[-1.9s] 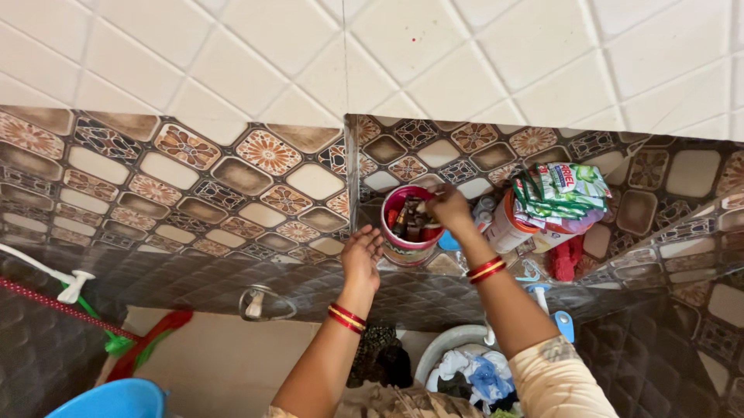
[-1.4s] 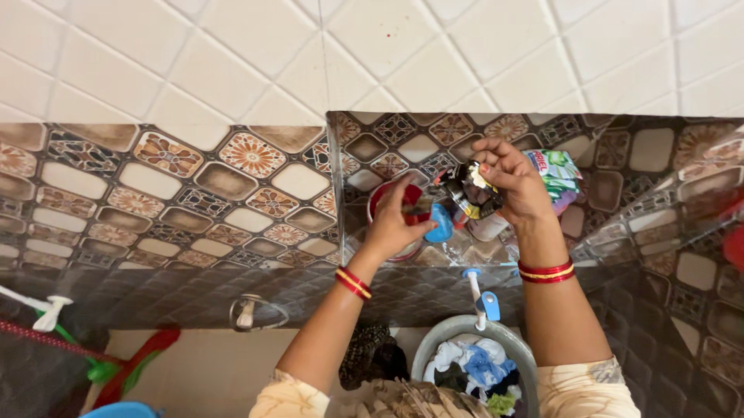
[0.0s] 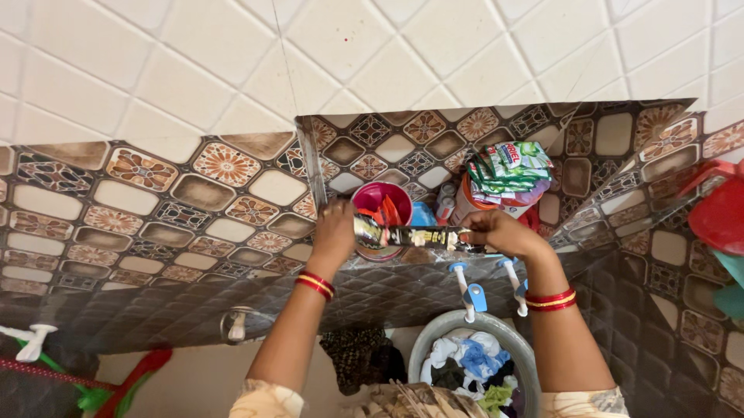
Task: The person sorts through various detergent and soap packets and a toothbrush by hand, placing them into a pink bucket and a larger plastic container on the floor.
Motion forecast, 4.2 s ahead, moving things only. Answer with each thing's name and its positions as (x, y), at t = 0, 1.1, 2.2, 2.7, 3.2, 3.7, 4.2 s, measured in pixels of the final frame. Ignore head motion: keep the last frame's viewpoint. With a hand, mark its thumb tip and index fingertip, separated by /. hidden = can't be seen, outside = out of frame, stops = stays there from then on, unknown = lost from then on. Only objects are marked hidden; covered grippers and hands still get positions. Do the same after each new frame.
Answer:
black and gold sachet strip: (416, 237) (439, 248) (438, 238) (438, 229) (432, 219) (455, 226) (446, 233)
left hand: (353, 229)/(352, 205) (445, 237)/(439, 237) (438, 249)/(436, 233) (436, 229)/(436, 221) (449, 234)/(444, 195) (429, 244)/(423, 233) (419, 226)/(417, 225)
right hand: (463, 240)/(461, 237) (454, 242)/(454, 246) (450, 249)/(454, 249) (453, 232)/(450, 230) (455, 218)/(451, 226) (486, 220)/(482, 222) (485, 233)/(484, 238)

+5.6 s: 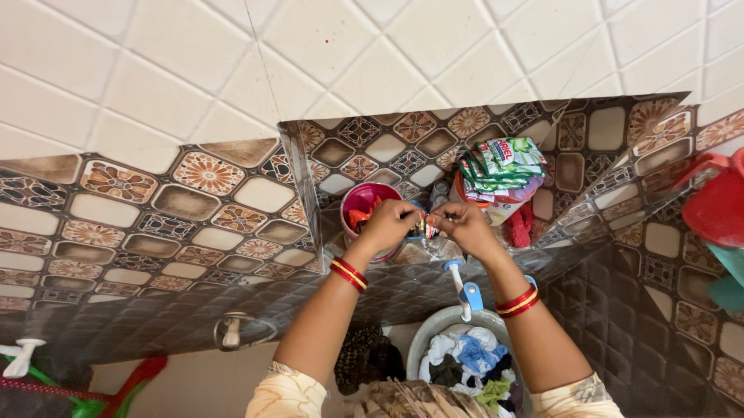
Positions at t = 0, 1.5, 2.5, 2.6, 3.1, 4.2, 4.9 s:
black and gold sachet strip: (423, 229) (428, 222) (429, 223) (429, 226) (427, 233) (436, 239) (437, 235)
left hand: (421, 215)/(420, 213) (430, 227)/(428, 188) (421, 211)/(423, 204) (423, 215)/(425, 209) (417, 217)/(417, 214) (423, 224)/(421, 214) (419, 224)/(420, 219)
right hand: (429, 220)/(430, 225) (437, 217)/(438, 226) (456, 228)/(453, 221) (448, 219)/(444, 209) (427, 223)/(427, 228) (426, 232)/(427, 233) (430, 225)/(435, 228)

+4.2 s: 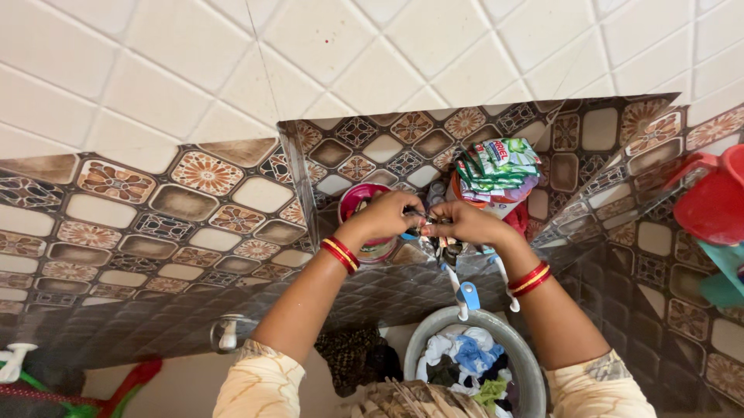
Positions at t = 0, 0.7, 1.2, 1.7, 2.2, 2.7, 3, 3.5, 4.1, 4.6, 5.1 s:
black and gold sachet strip: (435, 238) (435, 235) (489, 222) (438, 235) (439, 209) (421, 230) (437, 241) (433, 253) (434, 254) (428, 248) (462, 239)
left hand: (422, 223)/(420, 214) (418, 223)/(419, 219) (390, 192)/(384, 197) (429, 190)/(417, 181) (406, 224)/(404, 219) (412, 221)/(417, 215) (424, 225)/(427, 222) (418, 233)/(418, 232) (421, 232)/(419, 234) (413, 245)/(413, 238) (373, 198)/(380, 204)
right hand: (425, 232)/(426, 233) (428, 224)/(433, 228) (479, 198)/(479, 205) (432, 207)/(430, 204) (456, 195)/(457, 208) (451, 227)/(456, 225) (431, 231)/(430, 232) (422, 244)/(427, 251) (427, 241)/(431, 251) (421, 249)/(424, 249) (458, 206)/(455, 216)

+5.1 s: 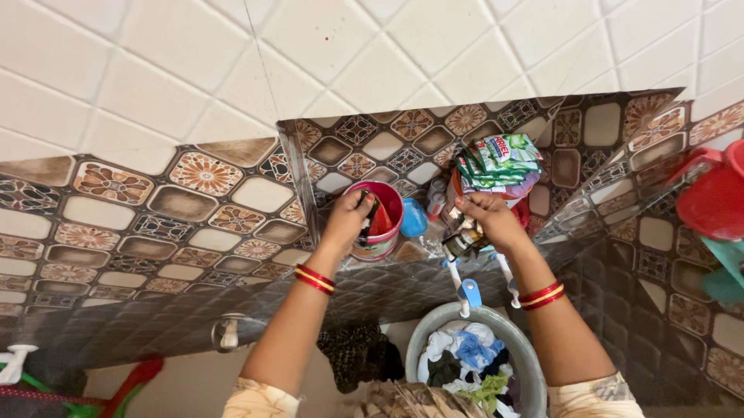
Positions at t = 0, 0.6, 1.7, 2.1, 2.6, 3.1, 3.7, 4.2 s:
black and gold sachet strip: (463, 236) (419, 229) (404, 226) (383, 219) (365, 262) (339, 252) (336, 225) (334, 227)
orange detergent packets: (380, 218) (380, 218) (380, 218) (380, 218) (380, 218) (380, 218) (380, 218) (357, 206)
left hand: (373, 194)/(380, 200) (395, 200)/(406, 196) (405, 205)/(392, 197) (385, 204)/(381, 198) (366, 245)/(374, 248) (352, 261)/(350, 264) (347, 239)/(325, 231) (344, 245)/(333, 228)
right hand: (459, 202)/(456, 212) (422, 182)/(413, 190) (442, 216)/(414, 216) (412, 223)/(397, 225) (377, 268)/(370, 268) (349, 273)/(343, 272) (363, 282)/(361, 285) (386, 208)/(381, 205)

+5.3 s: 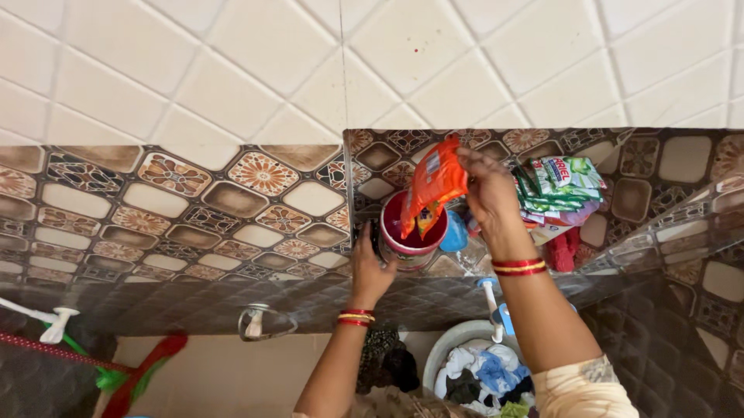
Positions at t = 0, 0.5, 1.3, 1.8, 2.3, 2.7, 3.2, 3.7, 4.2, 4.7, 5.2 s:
orange detergent packets: (435, 183) (448, 230) (438, 288) (436, 287) (428, 287) (432, 288) (438, 288) (440, 286) (438, 288) (436, 287) (431, 287)
green Ariel sachet: (566, 173) (566, 173) (555, 178) (489, 203) (412, 216) (404, 235) (404, 235) (404, 235) (404, 235) (404, 235) hidden
green Ariel sachet: hidden hidden hidden (568, 185) (568, 185) (568, 185) (561, 182) (563, 177) (591, 164) (501, 195) (410, 234)
left hand: (395, 254)/(365, 220) (403, 242)/(402, 210) (410, 277)/(419, 275) (418, 285)/(418, 273) stops
right hand: (467, 164)/(463, 155) (488, 213)/(480, 200) (571, 178)/(582, 176) (502, 179)/(507, 171) (418, 218)/(416, 215) (493, 206)/(489, 200) (568, 195)/(564, 189) (540, 183)/(565, 179) (593, 158)/(595, 170) (528, 163)/(525, 159) (434, 211)/(432, 211)

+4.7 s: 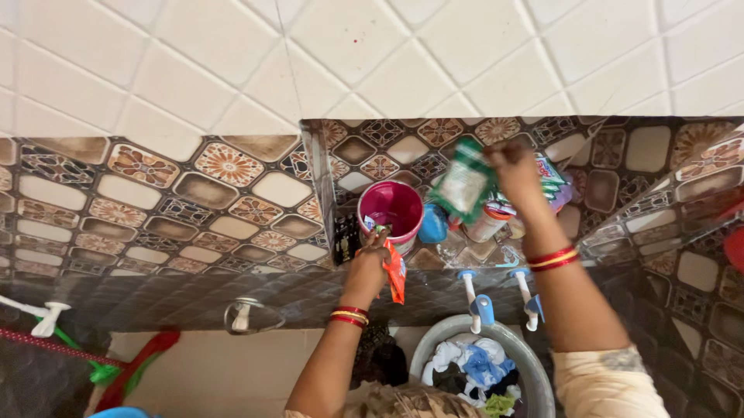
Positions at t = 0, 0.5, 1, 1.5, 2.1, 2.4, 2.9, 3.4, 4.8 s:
green Ariel sachet: (463, 182) (380, 223) (380, 223) (380, 223) (380, 223) (380, 223) hidden hidden hidden
green Ariel sachet: (546, 174) (546, 174) (525, 168) (523, 170) (439, 184) (399, 201) (374, 223) (374, 223) hidden
green Ariel sachet: hidden hidden hidden hidden (525, 180) (525, 180) (525, 180) (517, 181) (382, 220)
right hand: (492, 152)/(490, 148) (408, 202)/(406, 202) (531, 187)/(534, 176) (532, 179)/(529, 175) (463, 171)/(458, 163) (412, 193)/(410, 191) (409, 203)/(406, 199) (527, 193)/(526, 181) (398, 212)/(400, 209)

